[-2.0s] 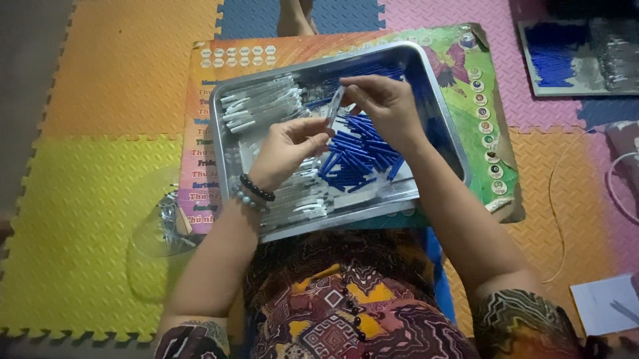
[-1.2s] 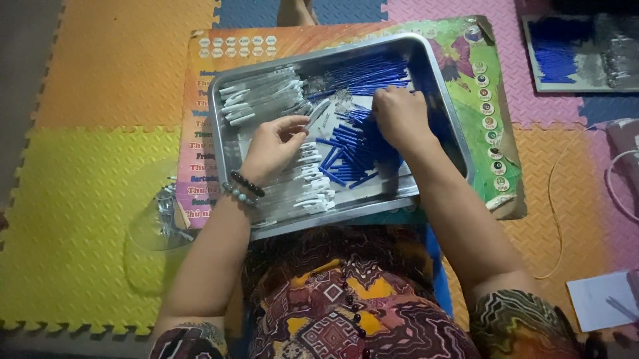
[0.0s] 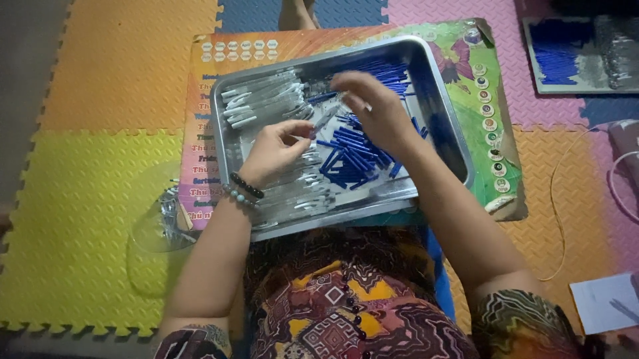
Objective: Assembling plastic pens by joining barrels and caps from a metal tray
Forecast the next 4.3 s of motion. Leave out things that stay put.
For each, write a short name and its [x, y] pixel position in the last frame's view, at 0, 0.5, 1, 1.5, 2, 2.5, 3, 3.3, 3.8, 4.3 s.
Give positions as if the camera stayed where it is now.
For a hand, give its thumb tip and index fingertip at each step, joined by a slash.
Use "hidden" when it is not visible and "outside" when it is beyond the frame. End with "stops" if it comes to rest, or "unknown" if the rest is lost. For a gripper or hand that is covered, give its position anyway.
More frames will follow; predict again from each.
clear pen barrel with white clip: [323, 119] [314, 110] [322, 118] [324, 116] [325, 118] stops
short blue pen plunger: hidden hidden [341, 104] [346, 95] [346, 101] [346, 99] [348, 92] [346, 96] [345, 99] [345, 104]
right hand: [342, 98]/[333, 89] [353, 116]/[349, 110] [346, 107]/[342, 105] [357, 92]/[352, 80] [356, 91]/[353, 87] [357, 93]/[349, 86] [357, 84]/[354, 81] [353, 93]/[351, 84] [351, 92]/[349, 85] [348, 91]/[362, 93]

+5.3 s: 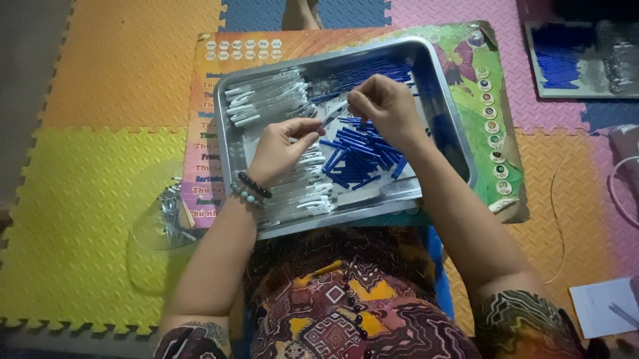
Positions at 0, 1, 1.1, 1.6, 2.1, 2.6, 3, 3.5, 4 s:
clear pen barrel with white clip: [333, 116] [338, 120] [338, 120] [338, 121] [336, 120] [339, 122] [207, 107] hidden hidden
left hand: [317, 134]/[323, 121] [321, 139]/[326, 128] [321, 140]/[327, 128] [322, 141]/[328, 129] [320, 140]/[326, 128] [322, 143]/[328, 132] [204, 138]/[203, 117] [160, 193]/[156, 194] [277, 127]/[280, 128]
right hand: [351, 92]/[352, 99] [351, 91]/[357, 111] [351, 91]/[357, 112] [352, 94]/[356, 113] [356, 100]/[358, 113] [349, 94]/[357, 115] [368, 92]/[372, 99] [353, 112]/[355, 111] [354, 107]/[350, 97]

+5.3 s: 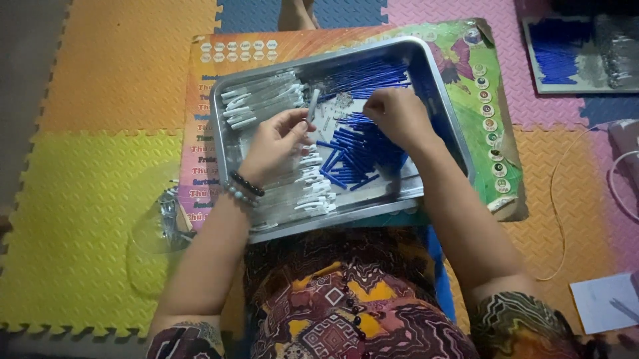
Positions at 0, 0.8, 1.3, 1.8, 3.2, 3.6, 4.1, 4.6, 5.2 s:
clear pen barrel with white clip: [312, 108] [314, 114] [318, 120] [317, 111] [326, 119] [325, 116] [324, 115] [326, 115] [328, 118]
right hand: [371, 112]/[368, 110] [360, 97]/[359, 95] [361, 94]/[361, 96] [371, 91]/[372, 84] [344, 110]/[344, 105] [359, 84]/[344, 79] [357, 90]/[349, 83] [353, 98]/[344, 94] [348, 107]/[344, 112]

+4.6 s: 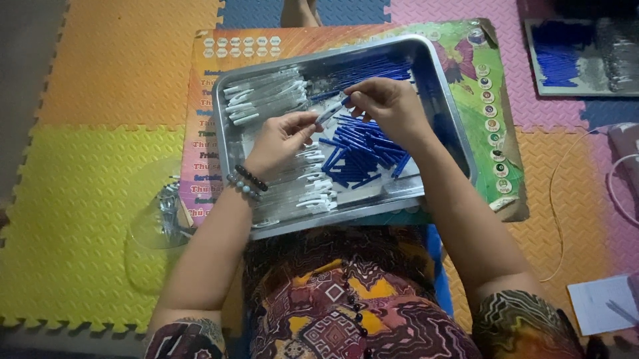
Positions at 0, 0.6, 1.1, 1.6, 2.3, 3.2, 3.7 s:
clear pen barrel with white clip: [329, 113] [331, 115] [331, 116] [333, 119] [256, 84] hidden hidden
left hand: [313, 128]/[319, 116] [315, 128]/[319, 119] [314, 129]/[321, 121] [316, 131]/[323, 123] [248, 110]/[254, 93] [248, 119]/[254, 113] [309, 136]/[315, 122]
right hand: [356, 96]/[348, 92] [351, 105]/[347, 110] [353, 107]/[347, 115] [347, 101]/[355, 125] [365, 97]/[365, 99] [335, 106]/[334, 105] [353, 87]/[356, 76]

